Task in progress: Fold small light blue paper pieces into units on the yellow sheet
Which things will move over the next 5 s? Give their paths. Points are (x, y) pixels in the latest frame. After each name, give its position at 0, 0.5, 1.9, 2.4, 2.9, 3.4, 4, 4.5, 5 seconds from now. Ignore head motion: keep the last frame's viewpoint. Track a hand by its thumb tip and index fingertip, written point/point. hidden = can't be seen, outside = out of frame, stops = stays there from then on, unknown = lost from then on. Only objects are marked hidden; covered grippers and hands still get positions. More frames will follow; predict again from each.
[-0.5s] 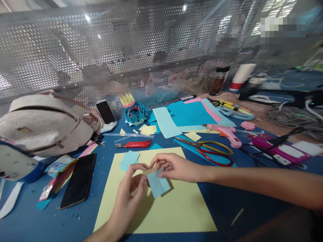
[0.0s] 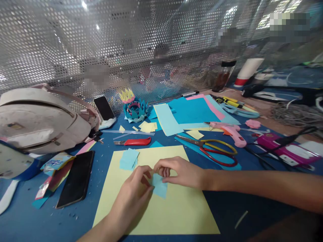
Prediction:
small light blue paper square: (159, 186) (160, 187) (162, 188) (163, 190) (163, 191) (160, 191) (160, 195) (161, 193) (163, 194)
left hand: (148, 185)/(152, 174) (152, 189)/(160, 189) (153, 200)/(159, 194) (155, 201)/(160, 196) (161, 197)/(162, 196) (147, 219)/(163, 195) (145, 218)/(163, 195) (154, 201)/(162, 198) (162, 197)/(158, 194)
right hand: (161, 183)/(154, 174) (166, 181)/(162, 184) (170, 185)/(165, 186) (171, 186)/(166, 188) (168, 194)/(161, 188) (176, 192)/(167, 184) (160, 200)/(149, 192) (167, 199)/(158, 185) (168, 216)/(161, 188)

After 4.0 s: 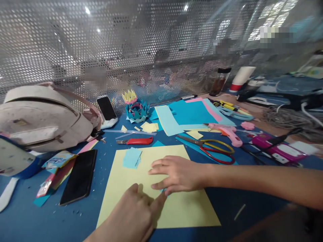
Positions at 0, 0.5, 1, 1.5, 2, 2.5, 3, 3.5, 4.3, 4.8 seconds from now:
small light blue paper square: (164, 191) (166, 189) (167, 190) (165, 185) (170, 191) (161, 183) (161, 182) (162, 184) (163, 185) (164, 187)
left hand: (150, 213)/(166, 191) (159, 196)/(166, 194) (166, 192)/(163, 190) (166, 190)/(163, 192) (164, 188)/(164, 191) (151, 177)/(152, 181) (153, 183)/(161, 182) (154, 177)/(154, 183) (161, 189)/(165, 190) (160, 197)/(165, 193)
right hand: (164, 195)/(153, 188) (171, 194)/(162, 182) (173, 209)/(165, 184) (164, 187)/(160, 183) (164, 187)/(168, 185) (163, 178)/(164, 176) (168, 178)/(162, 182) (164, 178)/(164, 178) (171, 179)/(163, 185) (172, 178)/(163, 186)

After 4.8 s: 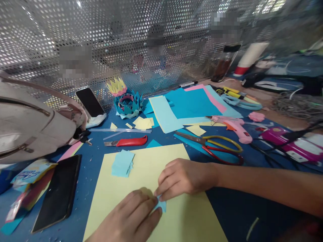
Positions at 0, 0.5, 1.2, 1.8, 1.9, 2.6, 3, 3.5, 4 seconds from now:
small light blue paper square: (160, 204) (160, 206) (158, 200) (154, 211) (159, 203) (159, 212) (158, 225) (158, 215) (155, 185)
left hand: (155, 218)/(162, 211) (155, 219)/(163, 212) (145, 226)/(162, 208) (141, 233)/(155, 220) (141, 238)/(161, 214) (149, 232)/(166, 227) outside/(158, 225) (160, 221)/(152, 210) (151, 205)/(158, 192)
right hand: (170, 195)/(159, 201) (168, 200)/(160, 199) (179, 202)/(166, 189) (156, 234)/(139, 213) (161, 225)/(144, 208) (160, 218)/(159, 192) (163, 232)/(159, 198) (157, 211)/(160, 197) (159, 185)/(164, 184)

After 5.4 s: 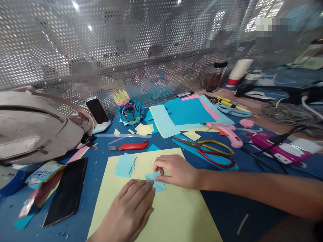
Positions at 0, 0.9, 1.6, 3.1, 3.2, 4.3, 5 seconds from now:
small light blue paper square: (155, 182) (154, 189) (157, 190) (155, 193) (154, 193) (155, 186) (167, 197)
left hand: (152, 203)/(157, 191) (146, 196)/(153, 192) (150, 203)/(155, 197) (149, 208)/(154, 200) (149, 208)/(155, 200) (151, 186)/(151, 173) (165, 217)/(169, 206)
right hand: (155, 180)/(158, 174) (160, 190)/(154, 186) (162, 198)/(155, 190) (164, 206)/(153, 189) (169, 206)/(157, 189) (159, 180)/(152, 175) (168, 181)/(168, 183)

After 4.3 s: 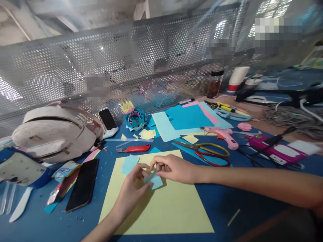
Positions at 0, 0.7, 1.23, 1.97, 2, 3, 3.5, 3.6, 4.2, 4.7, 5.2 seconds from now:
small light blue paper square: (154, 179) (164, 190) (162, 191) stops
left hand: (151, 180)/(151, 169) (161, 204)/(165, 196) (161, 210)/(162, 195) (161, 208)/(162, 194) (160, 208)/(162, 194) (161, 210)/(160, 189) (165, 219)/(160, 189) (165, 219)/(161, 189) (164, 217)/(161, 189) stops
right hand: (157, 174)/(152, 170) (166, 177)/(166, 180) (159, 181)/(158, 183) (160, 182)/(159, 184) (160, 182)/(159, 184) (162, 180)/(160, 186) (163, 187)/(156, 184) (163, 187)/(156, 184) (168, 191)/(156, 183) (171, 190)/(165, 185) (160, 185)/(164, 185)

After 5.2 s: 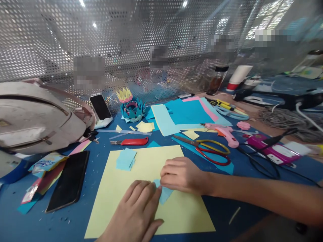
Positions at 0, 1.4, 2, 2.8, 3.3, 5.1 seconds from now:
small light blue paper square: (164, 191) (163, 190) (164, 190) (167, 200) (167, 198) (167, 192)
left hand: (165, 219)/(164, 189) (165, 211)/(164, 187) (160, 212)/(164, 187) (156, 209)/(165, 197) (163, 215)/(165, 197) unknown
right hand: (161, 183)/(166, 183) (164, 191)/(153, 180) (168, 179)/(165, 181) (164, 191)/(165, 185) (160, 184)/(161, 183) (168, 194)/(160, 187)

